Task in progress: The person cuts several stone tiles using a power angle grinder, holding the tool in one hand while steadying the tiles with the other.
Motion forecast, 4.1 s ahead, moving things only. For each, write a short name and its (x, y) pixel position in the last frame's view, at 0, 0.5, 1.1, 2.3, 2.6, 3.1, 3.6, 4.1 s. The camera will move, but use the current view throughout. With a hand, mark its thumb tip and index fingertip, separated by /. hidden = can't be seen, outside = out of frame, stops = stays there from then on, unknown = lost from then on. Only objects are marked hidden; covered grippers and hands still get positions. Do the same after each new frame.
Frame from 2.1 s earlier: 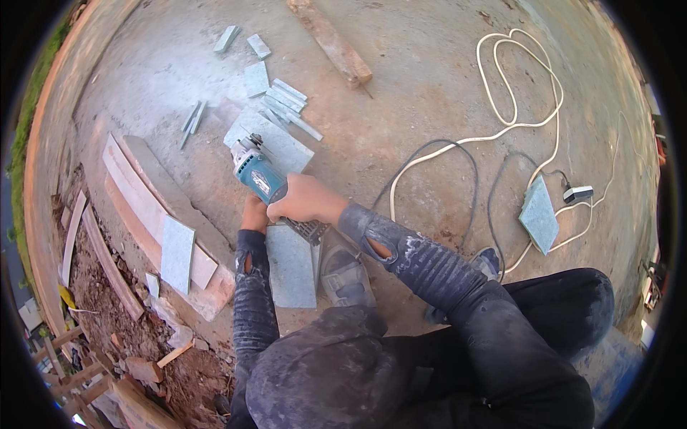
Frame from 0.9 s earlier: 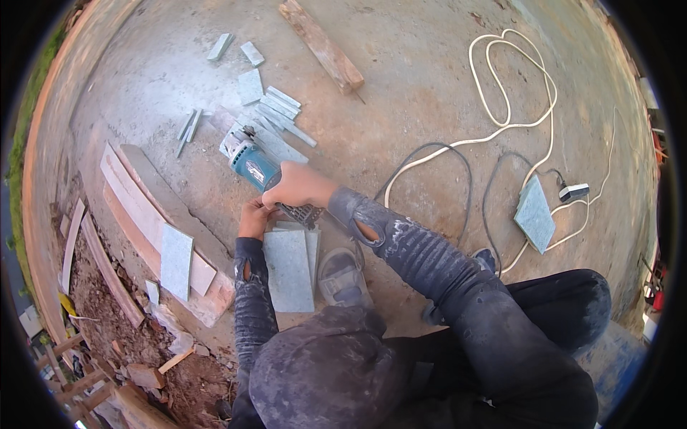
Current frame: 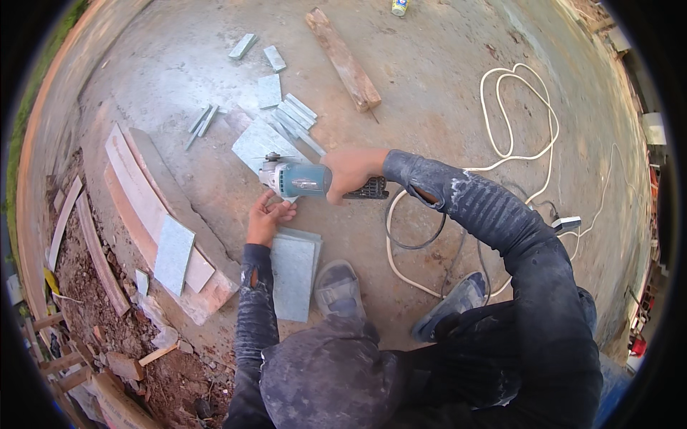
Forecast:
teal angle grinder: (313, 180) (285, 183) (370, 142) (355, 161) (369, 162) (400, 153) (404, 153) (397, 155)
pale blue-green rectangular stone tile: (266, 151) (268, 155) (162, 213) (149, 222) stops
pale blue-green rectangular stone tile: (292, 277) (292, 277) (292, 277) (292, 267) (285, 266) (240, 207) (256, 193) (277, 162)
left hand: (285, 203)/(278, 191) (284, 199)/(282, 193) (176, 242)/(177, 236) (310, 293)/(267, 273) (301, 288)/(255, 266) (210, 232)/(248, 188) (229, 211)/(265, 176) (297, 162)/(250, 175)
right hand: (341, 201)/(337, 182) (304, 209)/(302, 191) (379, 171)/(377, 158) (352, 193)/(355, 184) (369, 193)/(371, 183) (398, 179)/(397, 171) (402, 181)/(401, 172) (397, 186)/(396, 177)

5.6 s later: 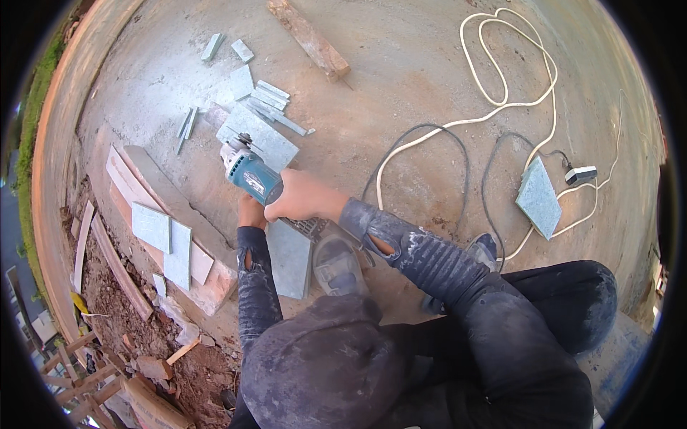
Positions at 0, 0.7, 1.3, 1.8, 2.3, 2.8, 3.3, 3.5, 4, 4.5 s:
teal angle grinder: (265, 184) (265, 200) (249, 185) (266, 182) (263, 184) (262, 169) (268, 180) (256, 161) (301, 173) (276, 162)
pale blue-green rectangular stone tile: (259, 143) (260, 141) (260, 140) (259, 139) (261, 140) (260, 137) (260, 140) (264, 135) (253, 138) (247, 134)
left hand: (263, 186)/(265, 179) (263, 186)/(265, 178) (263, 191)/(265, 182) (269, 191)/(272, 185) (269, 194)/(272, 188) (271, 189)/(275, 184) (270, 192)/(273, 186) (269, 190)/(273, 184) (271, 184)/(276, 184) (273, 183)/(279, 184)
right hand: (275, 215)/(287, 190) (271, 231)/(287, 204) (249, 212)/(268, 195) (278, 211)/(291, 187) (267, 213)/(286, 193) (272, 199)/(287, 177) (273, 210)/(291, 188) (259, 191)/(280, 171) (319, 200)/(325, 176) (299, 183)/(301, 161)

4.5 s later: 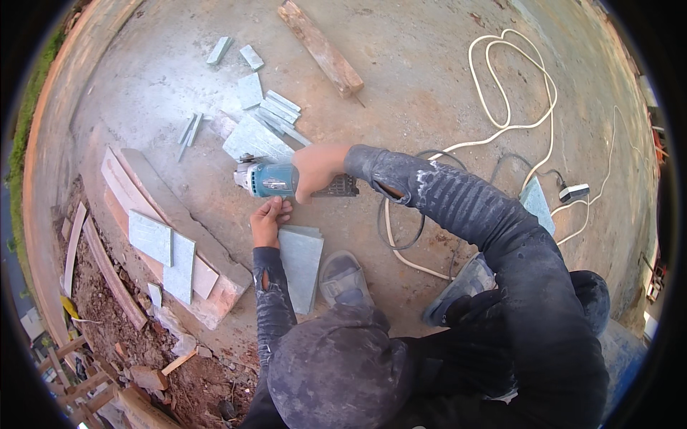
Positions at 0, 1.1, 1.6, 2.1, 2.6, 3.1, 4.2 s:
teal angle grinder: (286, 179) (355, 152) (352, 151) (354, 155) (380, 143) (394, 138) (396, 139)
pale blue-green rectangular stone tile: (257, 149) (143, 235) (148, 235) stops
pale blue-green rectangular stone tile: (299, 270) (299, 270) (299, 270) (295, 263) (231, 222) (232, 201) (246, 183)
left hand: (277, 198)/(283, 199) (153, 256)/(155, 253) (163, 253)/(167, 263) (315, 275)/(275, 256) (197, 241)/(229, 187) (193, 223)/(228, 164) (226, 198)/(229, 184)
right hand: (310, 201)/(310, 178) (367, 186)/(366, 171) (363, 186)/(362, 172) (361, 188)/(361, 176) (385, 175)/(384, 162) (396, 172)/(396, 162) (400, 167)/(400, 156)

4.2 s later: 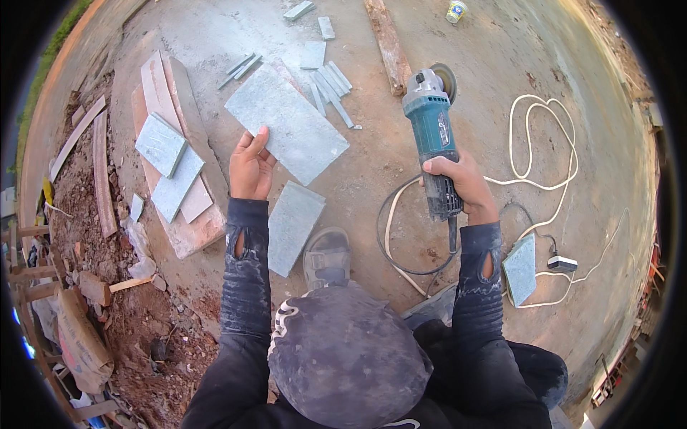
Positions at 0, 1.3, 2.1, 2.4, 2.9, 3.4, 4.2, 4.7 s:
teal angle grinder: (435, 139) (427, 140) (296, 159) (290, 168) (294, 172) (279, 142) (297, 156) (302, 142)
pale blue-green rectangular stone tile: (287, 122) (306, 115) (307, 114) (304, 116) (303, 116) (305, 115) stops
left hand: (260, 129)/(267, 120) (288, 112)/(284, 117) (291, 163)/(294, 161) (288, 161)/(290, 158) (288, 163)/(292, 160) (288, 163)/(292, 158) (291, 168)/(296, 165) (292, 166)/(298, 165)
right hand: (430, 163)/(431, 157) (422, 165)/(422, 161) (297, 193)/(314, 176) (290, 200)/(309, 181) (294, 206)/(313, 186) (277, 169)/(293, 160) (296, 186)/(315, 173) (305, 169)/(321, 154)

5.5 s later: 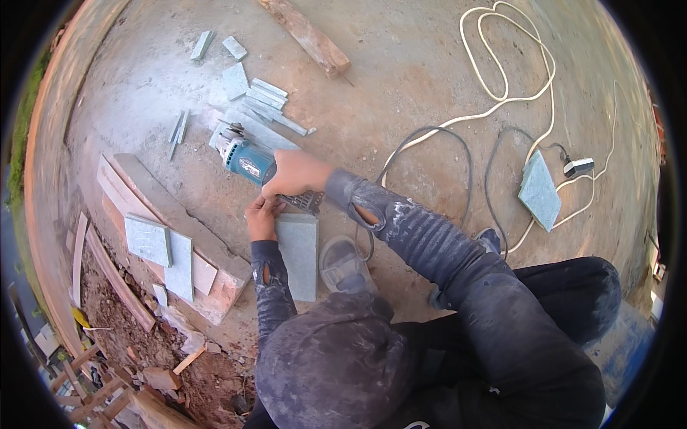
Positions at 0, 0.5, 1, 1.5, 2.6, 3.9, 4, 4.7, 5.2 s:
teal angle grinder: (261, 168) (307, 168) (261, 171) (297, 139) (328, 136) (370, 122) (372, 121) (367, 123) (348, 129)
pale blue-green rectangular stone tile: (258, 139) (245, 145) (243, 142) (230, 163) (145, 249) stops
pale blue-green rectangular stone tile: (296, 258) (296, 258) (296, 258) (296, 258) (296, 258) (225, 225) (229, 221) (258, 158) (252, 151)
left hand: (271, 194)/(275, 190) (271, 188)/(264, 179) (269, 191)/(265, 182) (243, 196)/(238, 190) (153, 274)/(157, 279) (199, 238)/(225, 191) (199, 234)/(228, 188) (240, 164)/(239, 158) (238, 154)/(236, 154)
right hand: (271, 195)/(284, 169) (332, 192)/(330, 169) (289, 191)/(288, 167) (315, 178)/(315, 156) (336, 173)/(340, 154) (373, 156)/(374, 145) (375, 155)/(375, 143) (373, 155)/(375, 144) (357, 164)/(360, 151)

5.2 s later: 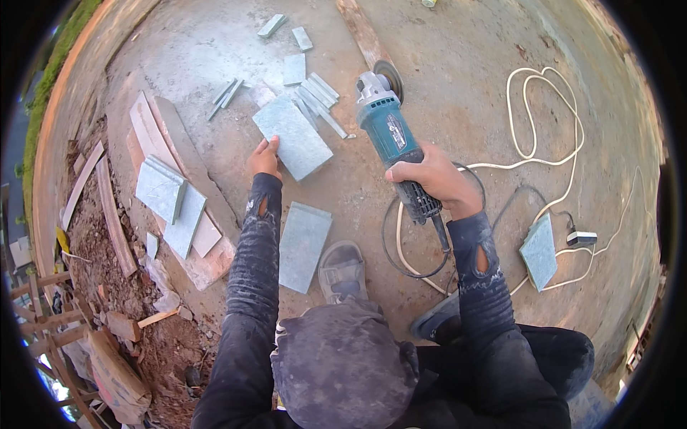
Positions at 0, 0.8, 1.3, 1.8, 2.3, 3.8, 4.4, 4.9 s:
teal angle grinder: (393, 142) (290, 194) (291, 194) (277, 176) (295, 181) (295, 171) (329, 175) (312, 163)
left hand: (277, 136)/(274, 135) (283, 182)/(287, 176) (287, 182)/(290, 178) (287, 186)/(290, 181) (290, 185)/(294, 181) (293, 185)/(295, 179) (295, 180)/(293, 172) (295, 180)/(297, 176)
right hand: (393, 174)/(396, 165) (295, 226)/(311, 201) (295, 227)/(314, 206) (276, 206)/(295, 191) (303, 213)/(317, 193) (295, 199)/(315, 183) (343, 204)/(351, 184) (336, 187)/(339, 167)

